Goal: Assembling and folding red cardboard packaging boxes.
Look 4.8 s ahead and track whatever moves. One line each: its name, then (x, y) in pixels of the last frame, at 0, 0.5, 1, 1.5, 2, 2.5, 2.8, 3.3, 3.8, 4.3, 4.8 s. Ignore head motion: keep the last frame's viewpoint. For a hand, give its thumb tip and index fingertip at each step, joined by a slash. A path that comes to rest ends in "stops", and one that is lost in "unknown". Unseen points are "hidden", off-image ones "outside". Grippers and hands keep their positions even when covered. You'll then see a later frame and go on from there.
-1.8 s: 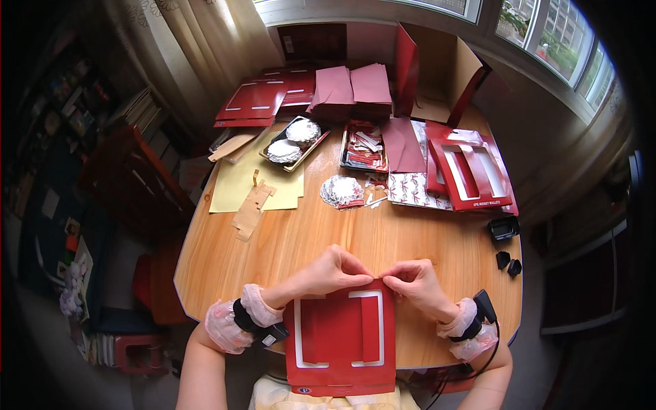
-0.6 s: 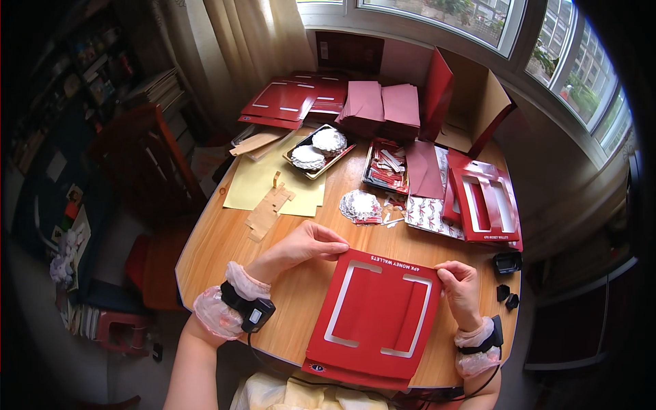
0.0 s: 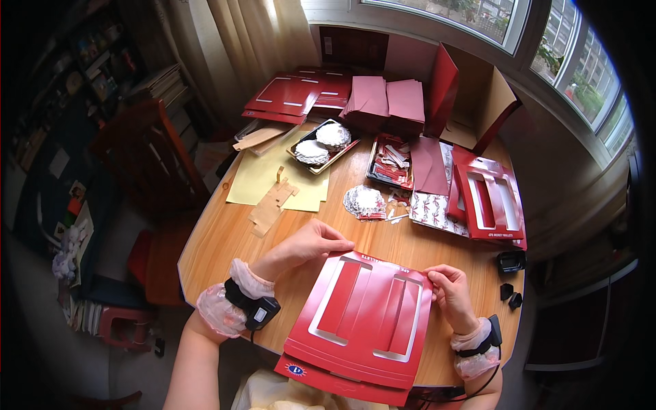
red cardboard money wallet box: (363, 320) (388, 298) (397, 300) stops
left hand: (351, 245)/(351, 250) (349, 233)/(356, 238) (356, 246)/(367, 245) stops
right hand: (432, 271)/(425, 271) (453, 256)/(447, 250) (351, 316)/(361, 271) (352, 322)/(370, 270) (363, 328)/(380, 275) (371, 328)/(383, 273) (368, 326)/(375, 273) (356, 322)/(364, 267) (351, 318)/(362, 264) (356, 320)/(362, 265) (354, 324)/(345, 280)

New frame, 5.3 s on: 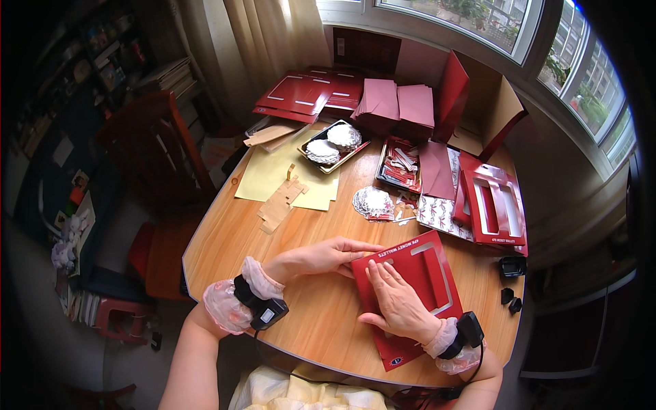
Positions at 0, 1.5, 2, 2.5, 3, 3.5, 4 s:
red cardboard money wallet box: (407, 297) (406, 301) (404, 299) (405, 299) (402, 299) (390, 306) (388, 312)
right hand: (358, 320)/(372, 263) (366, 301)/(378, 263) (361, 305)/(364, 268) (379, 291)/(374, 282) (404, 273)/(410, 271) (401, 278)/(403, 262) (393, 289)/(393, 266)

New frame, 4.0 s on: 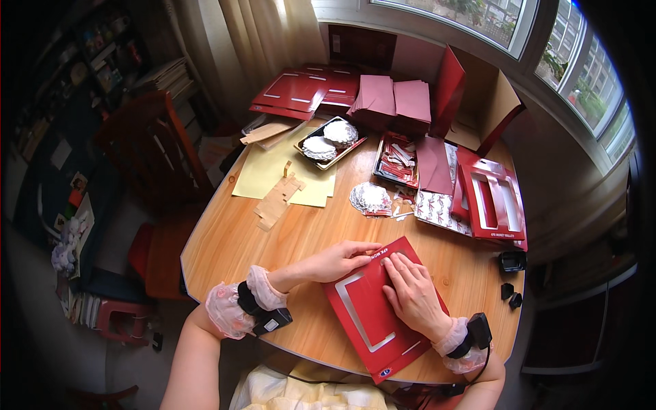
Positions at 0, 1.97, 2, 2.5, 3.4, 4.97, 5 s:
red cardboard money wallet box: (387, 307) (390, 313) (390, 313) (391, 311) (375, 332) (416, 301) (416, 298)
left hand: (371, 260)/(385, 247) (381, 254)/(393, 238) (382, 253)/(393, 237) (385, 266)/(389, 247) (383, 276)/(389, 267) (375, 236)/(390, 232) (372, 233)/(389, 229)
right hand: (392, 285)/(392, 261) (381, 288)/(386, 270) (383, 286)/(386, 270) (412, 269)/(414, 255) (401, 267)/(397, 267) (401, 249)/(386, 242) (399, 249)/(383, 241)

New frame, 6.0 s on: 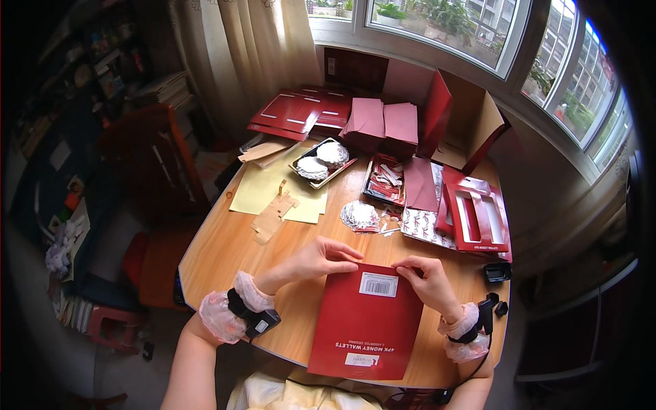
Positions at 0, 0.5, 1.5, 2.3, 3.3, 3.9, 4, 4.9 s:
red cardboard money wallet box: (367, 321) (362, 308) (359, 315) (356, 322) (365, 327) stops
left hand: (355, 266)/(361, 258) (348, 260)/(353, 249) (347, 256)/(350, 252) (313, 209)/(311, 206) (313, 199)/(316, 199) stops
right hand: (399, 269)/(396, 267) (406, 264)/(404, 252) (412, 269)/(410, 268) (402, 273)/(398, 273) stops

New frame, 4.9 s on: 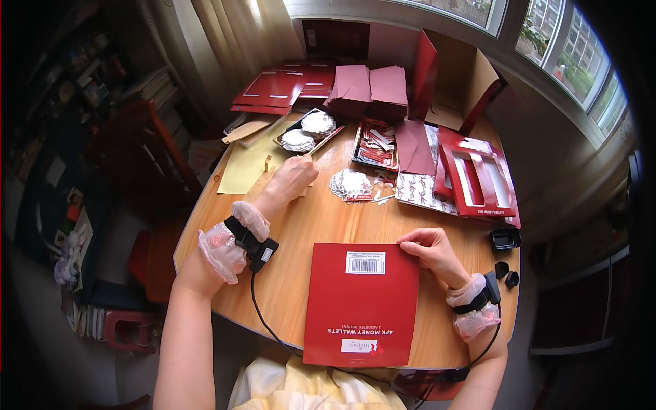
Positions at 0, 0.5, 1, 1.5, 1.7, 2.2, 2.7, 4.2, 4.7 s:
small clear round sticker: hidden hidden hidden hidden hidden (295, 179) (366, 234) (353, 247) (371, 253)
left hand: (303, 172)/(303, 172) (294, 169)/(296, 169) (308, 176)/(308, 177) (300, 171)/(303, 169) (294, 167)/(298, 166) (301, 173)/(303, 172) (349, 233)/(354, 226) (351, 270)/(345, 240) (360, 267)/(365, 263)
right hand: (403, 244)/(399, 244) (405, 243)/(401, 244) (405, 244)/(401, 244) (404, 243)/(400, 244) (404, 243)/(400, 244) (402, 242)/(396, 243) (397, 241)/(395, 248) (375, 246)/(379, 242) (379, 251)/(383, 247)

